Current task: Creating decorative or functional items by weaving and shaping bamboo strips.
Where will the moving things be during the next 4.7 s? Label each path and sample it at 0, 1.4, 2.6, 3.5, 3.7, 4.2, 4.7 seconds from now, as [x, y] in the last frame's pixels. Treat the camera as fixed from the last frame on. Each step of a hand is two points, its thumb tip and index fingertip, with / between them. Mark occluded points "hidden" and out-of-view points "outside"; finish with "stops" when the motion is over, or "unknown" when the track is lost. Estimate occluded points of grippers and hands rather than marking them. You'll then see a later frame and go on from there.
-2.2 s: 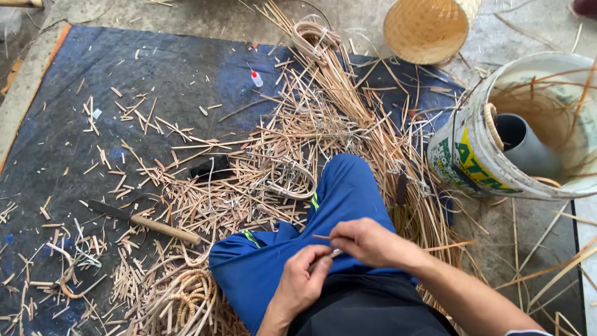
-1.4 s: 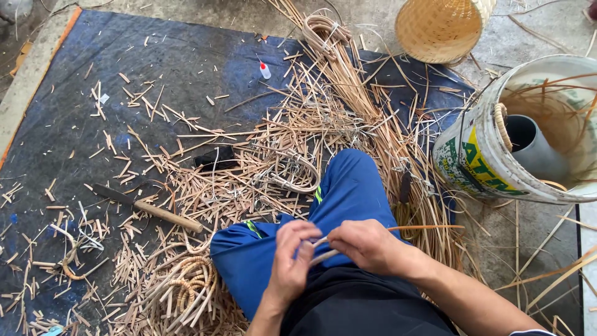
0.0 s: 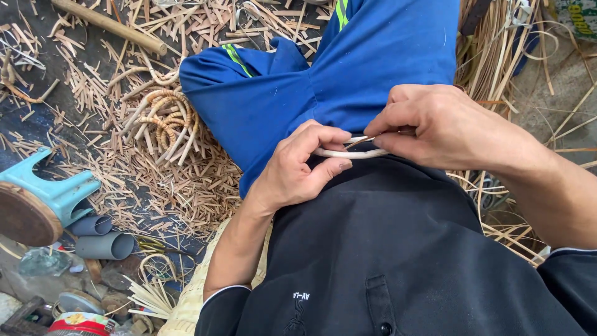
pale U-shaped cane piece: [336, 152] [345, 133] [336, 121] [344, 130] [343, 128] [332, 109] [330, 103]
thin orange binding strip: [360, 141] [375, 105] [365, 146] [383, 126] [390, 111] [414, 51] [377, 124]
left hand: [346, 162]/[343, 134] [347, 141]/[337, 134] [336, 125]/[330, 120] [341, 137]/[336, 132] [341, 132]/[339, 125] [323, 115]/[318, 115] [327, 106]/[324, 107]
right hand: [383, 141]/[369, 129] [402, 129]/[397, 106] [385, 161]/[371, 152] [344, 108]/[343, 103] [336, 106]/[342, 110] [427, 61]/[410, 56] [388, 95]/[376, 80]

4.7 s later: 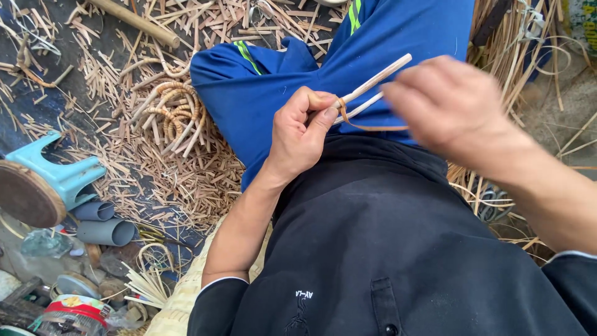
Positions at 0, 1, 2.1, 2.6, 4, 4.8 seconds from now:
pale U-shaped cane piece: [338, 105] [349, 124] [333, 99] [343, 113] [342, 103] [348, 136]
thin orange binding strip: [382, 129] [411, 109] [387, 162] [394, 158] [455, 84] [458, 94]
left hand: [334, 108]/[331, 108] [347, 128]/[343, 122] [331, 100]/[336, 93] [350, 122]/[344, 121] [340, 108]/[344, 99] [343, 136]/[348, 131]
right hand: [396, 100]/[385, 85] [346, 110]/[358, 115] [373, 119]/[352, 103] [352, 111]/[345, 101] [365, 122]/[366, 91] [356, 91]/[352, 81]

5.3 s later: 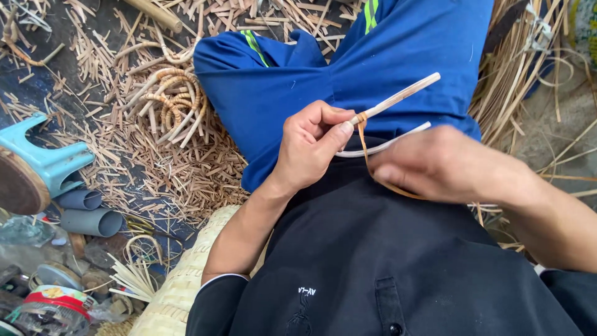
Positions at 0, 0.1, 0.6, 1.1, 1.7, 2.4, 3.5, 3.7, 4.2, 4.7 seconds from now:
pale U-shaped cane piece: [353, 121] [353, 124] [353, 130] [369, 145] [378, 151] [358, 129] [364, 136] [363, 131] [372, 146] [369, 141]
thin orange binding strip: [392, 188] [401, 189] [397, 195] [433, 149] [448, 116] [464, 94] [429, 103] [459, 112] [418, 160] [463, 95]
left hand: [348, 126]/[352, 119] [350, 127]/[354, 121] [347, 132]/[352, 129] [365, 151]/[360, 150] [370, 152]/[377, 138] [354, 127]/[362, 124] [353, 136]/[361, 129] [355, 131]/[363, 128] [365, 155]/[367, 149] [359, 141]/[366, 132]
right hand: [383, 180]/[375, 169] [384, 138]/[373, 120] [366, 157]/[355, 140] [371, 133]/[373, 123] [371, 134]/[378, 143] [365, 152]/[348, 148] [441, 91]/[439, 97] [522, 85]/[550, 84] [372, 131]/[371, 122] [394, 122]/[393, 127]

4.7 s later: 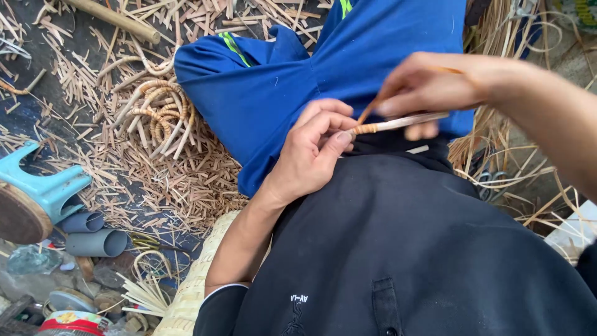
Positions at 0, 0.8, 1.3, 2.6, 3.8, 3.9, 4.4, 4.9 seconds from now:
pale U-shaped cane piece: [357, 130] [346, 136] [358, 133] [360, 133] [353, 121] [352, 121] [349, 125] [368, 132]
thin orange binding strip: [448, 71] [429, 83] [416, 91] [384, 131] [413, 115] [442, 110] [431, 117] [416, 126]
left hand: [347, 130]/[353, 121] [347, 129]/[355, 124] [351, 137]/[352, 127] [357, 132]/[360, 130] [342, 122]/[349, 119] [344, 123]/[350, 119] [351, 123]/[355, 119] [361, 136]/[353, 130]
right hand: [381, 107]/[382, 113] [363, 148]/[348, 136] [353, 111]/[360, 120] [359, 126]/[353, 115] [481, 113]/[475, 108] [511, 76]/[511, 78] [360, 155]/[344, 147] [356, 109]/[366, 123]

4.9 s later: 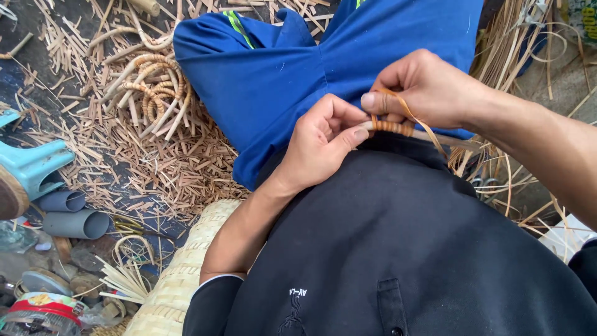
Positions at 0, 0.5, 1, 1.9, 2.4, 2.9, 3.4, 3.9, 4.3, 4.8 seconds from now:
pale U-shaped cane piece: [373, 126] [367, 114] [367, 116] [372, 112] [368, 109] [360, 96] [285, 59] [327, 73] [327, 81] [352, 102]
thin orange binding strip: [422, 124] [472, 118] [394, 153] [387, 127] [430, 126] [377, 92] [384, 112] [429, 106] [333, 90] [393, 100]
left hand: [366, 129]/[357, 123] [357, 120]/[367, 109] [358, 117]/[369, 111] [365, 116]/[372, 107] [359, 113]/[363, 106] [352, 105]/[360, 97] [280, 74]/[280, 58] [318, 82]/[320, 70] [319, 92]/[322, 77] [345, 112]/[333, 107]
right hand: [363, 102]/[371, 117] [492, 93]/[464, 98] [428, 140]/[411, 123] [384, 84]/[391, 76] [504, 99]/[514, 91] [367, 137]/[350, 122] [438, 145]/[429, 127] [527, 116]/[518, 94] [358, 115]/[341, 108] [346, 76]/[346, 69]

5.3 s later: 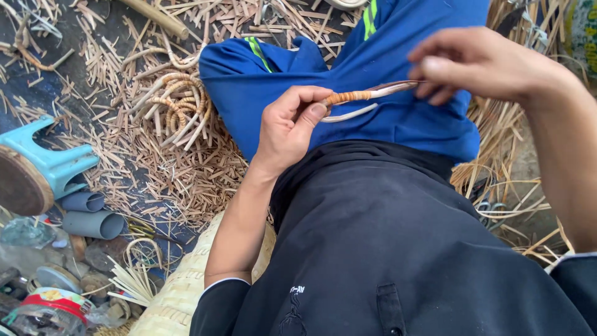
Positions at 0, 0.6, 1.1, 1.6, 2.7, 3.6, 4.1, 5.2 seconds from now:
pale U-shaped cane piece: [331, 100] [329, 93] [341, 91] [341, 88] [325, 85] [327, 74] [345, 81] [356, 94]
thin orange binding strip: [409, 82] [396, 78] [342, 106] [412, 164] [422, 73] [382, 153] [381, 160] [390, 61]
left hand: [323, 105]/[327, 95] [319, 96]/[326, 86] [332, 93]/[338, 82] [332, 93]/[340, 81] [317, 91]/[323, 81] [318, 82]/[325, 68] [336, 85]/[344, 73] [344, 99]/[351, 87]
right hand: [425, 66]/[413, 58] [442, 59]/[453, 60] [368, 124]/[347, 108] [361, 118]/[342, 114] [471, 45]/[450, 58] [432, 166]/[431, 157] [357, 112]/[343, 106] [401, 69]/[397, 62]

